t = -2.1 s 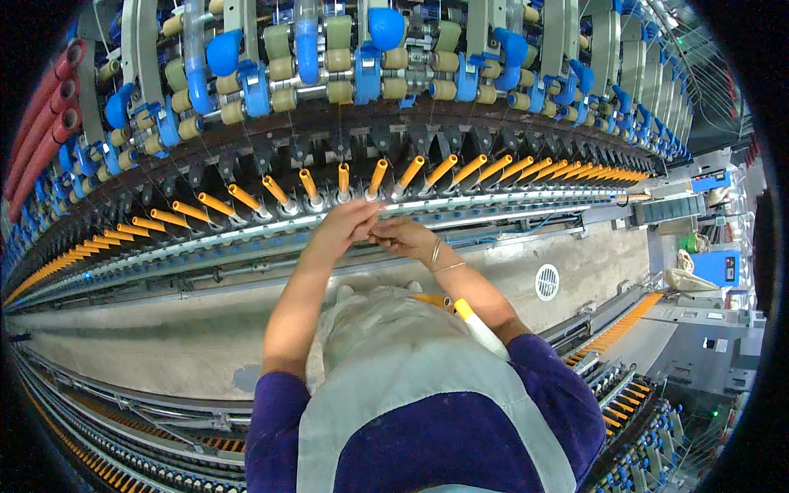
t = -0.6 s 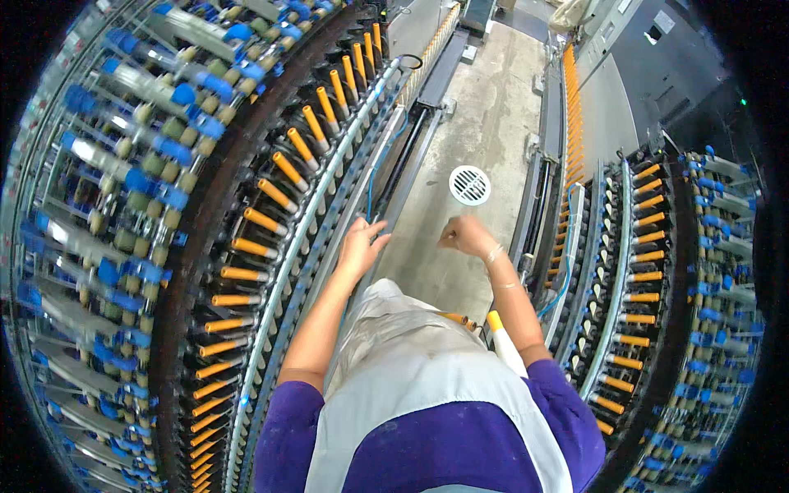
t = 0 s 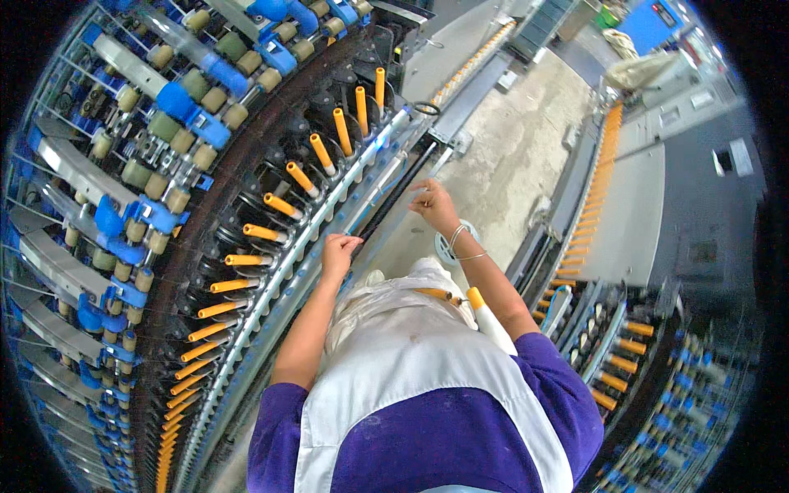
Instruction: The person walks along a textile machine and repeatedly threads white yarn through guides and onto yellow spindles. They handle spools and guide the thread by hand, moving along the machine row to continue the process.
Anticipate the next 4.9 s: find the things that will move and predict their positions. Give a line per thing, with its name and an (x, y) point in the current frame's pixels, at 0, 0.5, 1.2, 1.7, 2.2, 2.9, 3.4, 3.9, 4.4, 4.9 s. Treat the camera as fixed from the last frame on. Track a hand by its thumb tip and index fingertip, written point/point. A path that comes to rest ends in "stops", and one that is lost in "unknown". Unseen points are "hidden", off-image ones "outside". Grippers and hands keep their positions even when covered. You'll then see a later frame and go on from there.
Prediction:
left hand: (358, 242)/(359, 241) (369, 224)/(371, 224) (351, 210)/(353, 211) (367, 166)/(372, 164) (365, 136)/(357, 135) (383, 146)/(360, 145) (380, 135)/(387, 136) (348, 65)/(330, 60) (343, 152)/(346, 143) (353, 215)/(349, 216)
right hand: (412, 206)/(416, 205) (392, 160)/(394, 159) (396, 160)/(392, 161) (399, 124)/(396, 123) (420, 116)/(417, 118) (394, 127)/(385, 127) (390, 133)/(387, 142) (332, 11)/(326, 11) (396, 127)/(375, 106) (381, 168)/(384, 166)

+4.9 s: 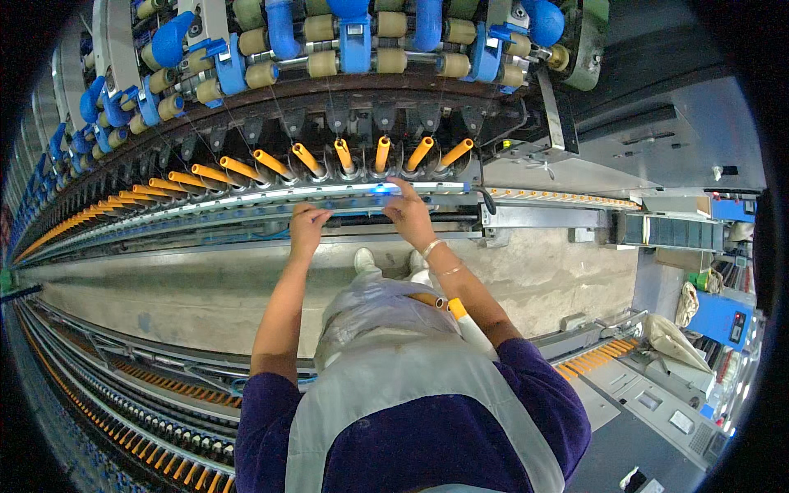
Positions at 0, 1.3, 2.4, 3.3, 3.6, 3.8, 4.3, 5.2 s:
left hand: (332, 216)/(330, 213) (374, 151)/(382, 151) (400, 196)/(404, 185) (394, 135)/(404, 113) (280, 225)/(294, 213) (184, 263)/(187, 252) (123, 335)/(122, 328) (62, 318)/(61, 315)
right hand: (391, 208)/(394, 209) (417, 192)/(415, 185) (448, 140)/(442, 140) (401, 31)/(408, 33) (448, 22)/(426, 34) (147, 219)/(152, 208) (105, 313)/(108, 312) (60, 268)/(64, 269)

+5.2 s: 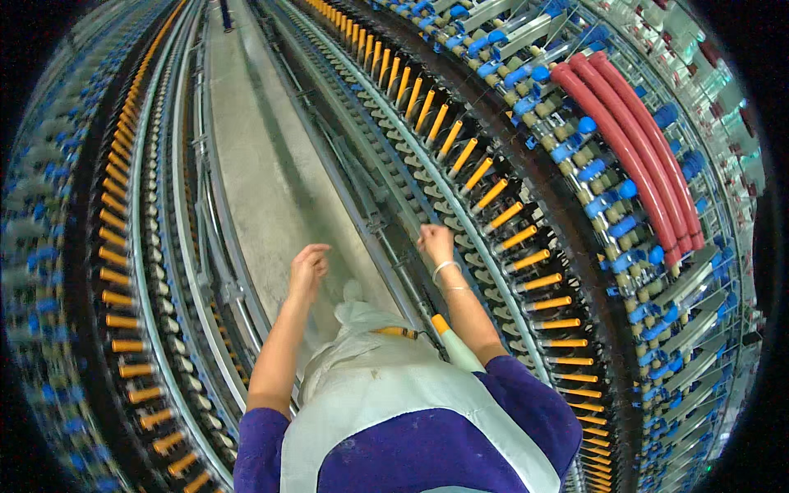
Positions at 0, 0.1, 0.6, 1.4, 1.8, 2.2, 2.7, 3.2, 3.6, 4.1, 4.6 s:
yellow bobbin tube: hidden hidden hidden (423, 140) (427, 140) (434, 131) (393, 83) (400, 133) (363, 104) (372, 117) (402, 119)
left hand: (320, 255)/(328, 250) (340, 220)/(348, 216) (346, 131)/(352, 131) (346, 111)/(351, 115) (352, 111)/(356, 115) (354, 104)/(358, 107) (380, 54)/(379, 59) (372, 111)/(376, 114) (353, 79)/(355, 83) (354, 93)/(356, 96) (386, 103)/(382, 107)
right hand: (420, 226)/(418, 237) (423, 180)/(421, 193) (422, 81)/(424, 91) (395, 150)/(397, 149) (415, 121)/(416, 126) (416, 111)/(416, 117) (399, 67)/(408, 65) (386, 117)/(388, 120) (395, 165)/(401, 163) (413, 148)/(413, 154) (416, 100)/(423, 102)

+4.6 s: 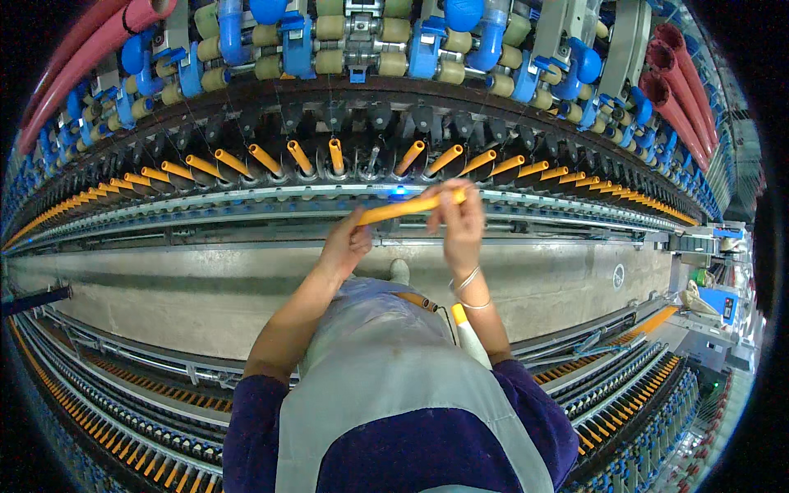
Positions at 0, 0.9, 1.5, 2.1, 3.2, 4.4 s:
yellow bobbin tube: (411, 207) (378, 155) stops
left hand: (355, 205)/(362, 215) (350, 197)/(360, 203) (324, 203)/(323, 201) (413, 143)/(419, 146) (420, 196)/(422, 188) (334, 188)/(344, 183)
right hand: (444, 196)/(443, 184) (380, 241)/(383, 217) (418, 192)/(421, 195) (438, 196)/(435, 190) (455, 172)/(447, 176) (399, 209)/(398, 182)

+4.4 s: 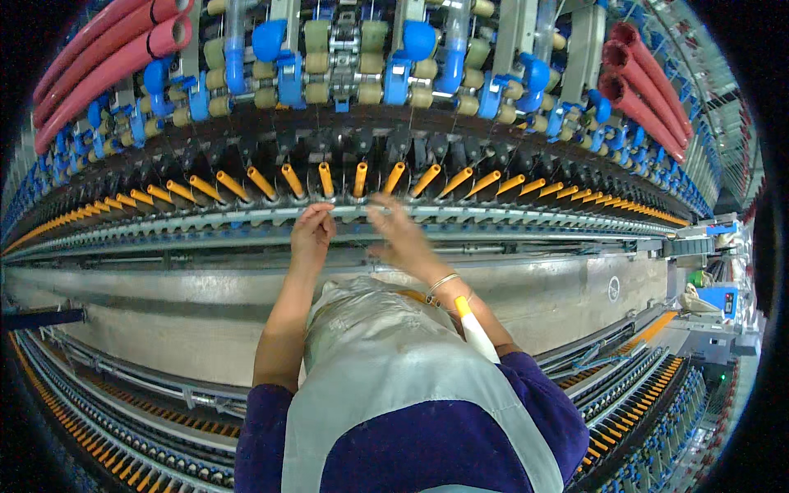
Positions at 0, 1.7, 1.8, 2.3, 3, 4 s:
left hand: (324, 209)/(332, 204) (355, 191)/(357, 186) (356, 195)/(357, 189) (366, 219)/(355, 194) (316, 252)/(316, 259) (298, 209)/(304, 207)
right hand: (382, 225)/(380, 200) (410, 230)/(408, 223) (411, 230)/(409, 224) (381, 213)/(374, 209) (348, 287)/(339, 240) (370, 198)/(379, 206)

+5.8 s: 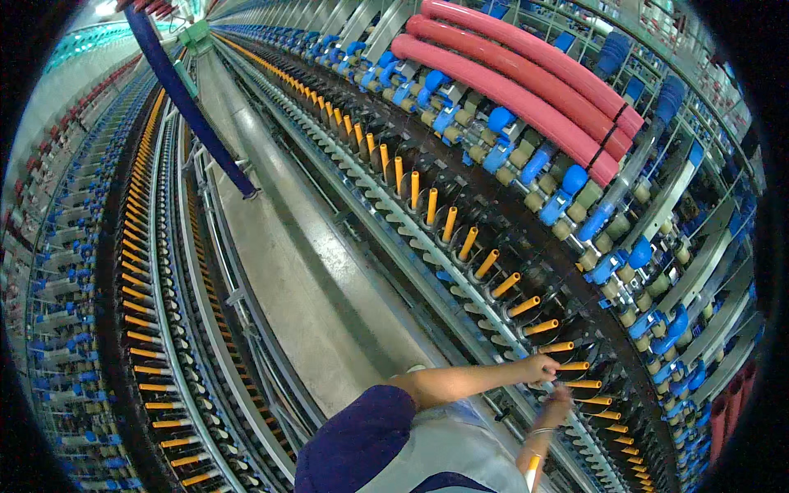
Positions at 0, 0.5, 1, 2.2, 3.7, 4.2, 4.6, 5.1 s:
left hand: (554, 376)/(555, 373) (522, 407)/(527, 409) (586, 337)/(592, 323) (253, 213)/(259, 211) (220, 98)/(222, 99) (231, 78)/(234, 78) (236, 90)/(237, 92) (240, 80)/(239, 81)
right hand: (569, 386)/(559, 386) (600, 364)/(604, 357) (663, 290)/(663, 291) (273, 191)/(273, 194) (243, 62)/(248, 59) (246, 66)/(247, 68) (244, 78)/(242, 80) (255, 77)/(255, 80)

